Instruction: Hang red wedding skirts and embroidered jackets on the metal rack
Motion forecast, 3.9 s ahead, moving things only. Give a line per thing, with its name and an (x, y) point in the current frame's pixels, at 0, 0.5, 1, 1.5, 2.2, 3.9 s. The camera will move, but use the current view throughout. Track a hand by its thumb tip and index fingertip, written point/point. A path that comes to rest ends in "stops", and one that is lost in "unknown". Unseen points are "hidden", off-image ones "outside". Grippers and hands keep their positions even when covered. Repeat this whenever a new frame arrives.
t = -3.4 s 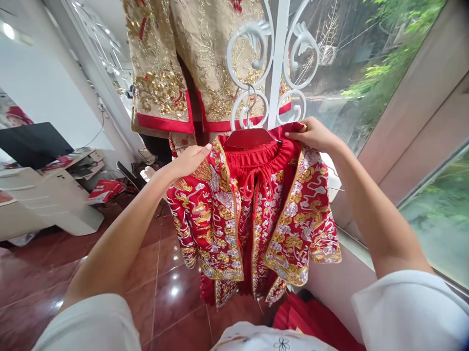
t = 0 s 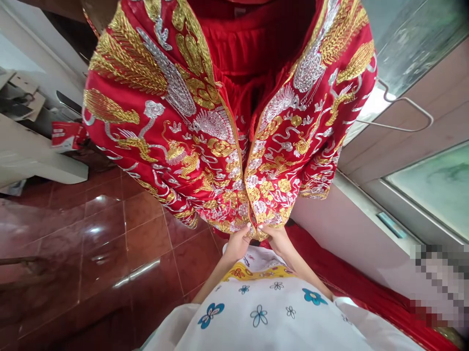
red embroidered jacket: (238, 141) (235, 133) (235, 132) (236, 134) (238, 133) (238, 141)
left hand: (250, 222)/(252, 214) (248, 219)/(253, 213) (250, 219)/(249, 210) (248, 223)/(245, 214) (244, 223)/(237, 211) (246, 225)/(245, 215)
right hand: (259, 225)/(261, 212) (258, 225)/(262, 211) (258, 224)/(263, 214) (256, 221)/(261, 209) (263, 234)/(271, 243) (239, 201)/(241, 210)

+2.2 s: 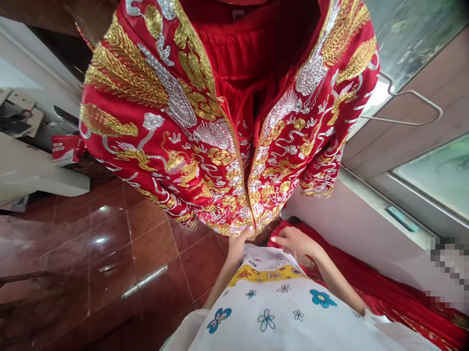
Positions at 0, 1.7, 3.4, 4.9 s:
red embroidered jacket: (238, 137) (239, 145) (248, 166) (234, 169)
right hand: (271, 237)/(280, 246) (245, 206)/(248, 215) outside/(198, 3) outside

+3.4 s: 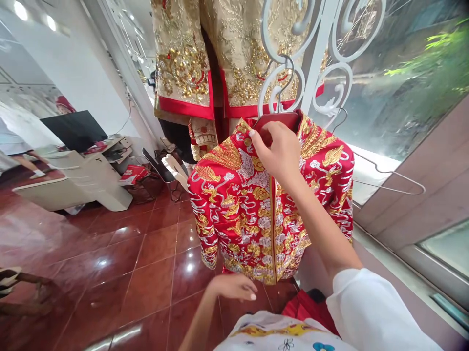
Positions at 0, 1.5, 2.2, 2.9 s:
red embroidered jacket: (267, 203) (258, 206) (256, 213) (259, 206)
red-brown wooden hanger: (278, 120) (271, 124) (270, 125) (276, 122)
right hand: (252, 130)/(257, 140) (281, 116)/(290, 118) (279, 123)/(288, 119) (282, 130)/(292, 106)

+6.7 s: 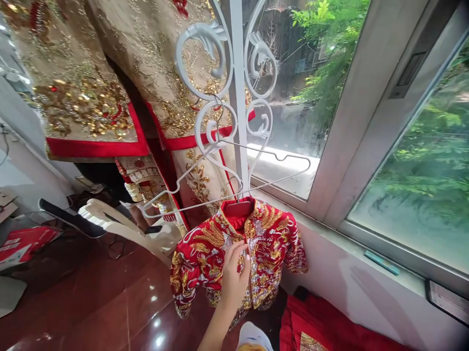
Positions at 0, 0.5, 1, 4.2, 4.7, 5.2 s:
red embroidered jacket: (238, 258) (228, 276) (228, 276) hidden hidden hidden
white wire hanger: (224, 168) (224, 168) (224, 168) (224, 168) (225, 163) (235, 168)
red pleated skirt with gold embroidery: (330, 327) (371, 344) (312, 263) (248, 277) (227, 282) (241, 288)
left hand: (244, 257)/(248, 249) outside/(332, 281) (251, 286)/(250, 263) (147, 203)/(152, 203) (87, 186)/(80, 184) (148, 182)/(152, 178)

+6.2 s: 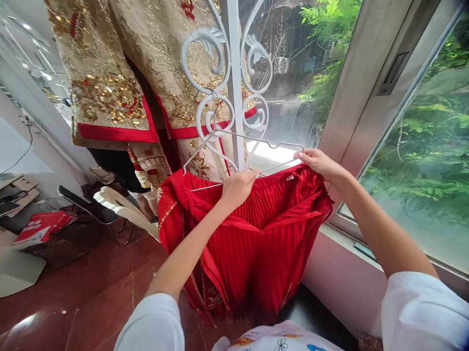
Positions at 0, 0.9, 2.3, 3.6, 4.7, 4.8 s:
white wire hanger: (234, 158) (218, 158) (223, 156) (205, 155) (218, 153) (218, 153)
red pleated skirt with gold embroidery: (245, 244) (237, 238) (243, 225) (201, 228) (226, 226) (228, 225)
left hand: (256, 176)/(262, 173) (253, 179)/(255, 183) (262, 175)/(259, 182) (38, 78)/(42, 84) unknown
right hand: (294, 155)/(296, 158) (256, 141)/(253, 136) (309, 148)/(305, 160) (205, 126)/(208, 131) (271, 129)/(265, 138) (262, 134)/(255, 140)

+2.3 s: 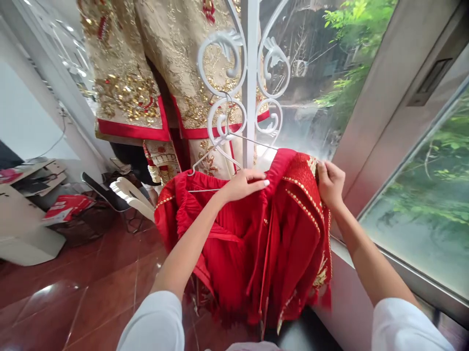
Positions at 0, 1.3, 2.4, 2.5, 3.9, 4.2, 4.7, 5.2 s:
white wire hanger: (231, 161) (213, 159) (227, 157) stops
red pleated skirt with gold embroidery: (245, 234) (202, 234) (228, 232) (229, 232) (234, 218) stops
left hand: (270, 184)/(266, 191) (64, 80)/(65, 86) unknown
right hand: (323, 160)/(318, 172) (215, 130)/(219, 135) (283, 136)/(276, 145) (274, 142)/(266, 148) (258, 256)/(272, 274) (250, 264)/(257, 269) (239, 261)/(240, 262) (237, 271)/(238, 277)

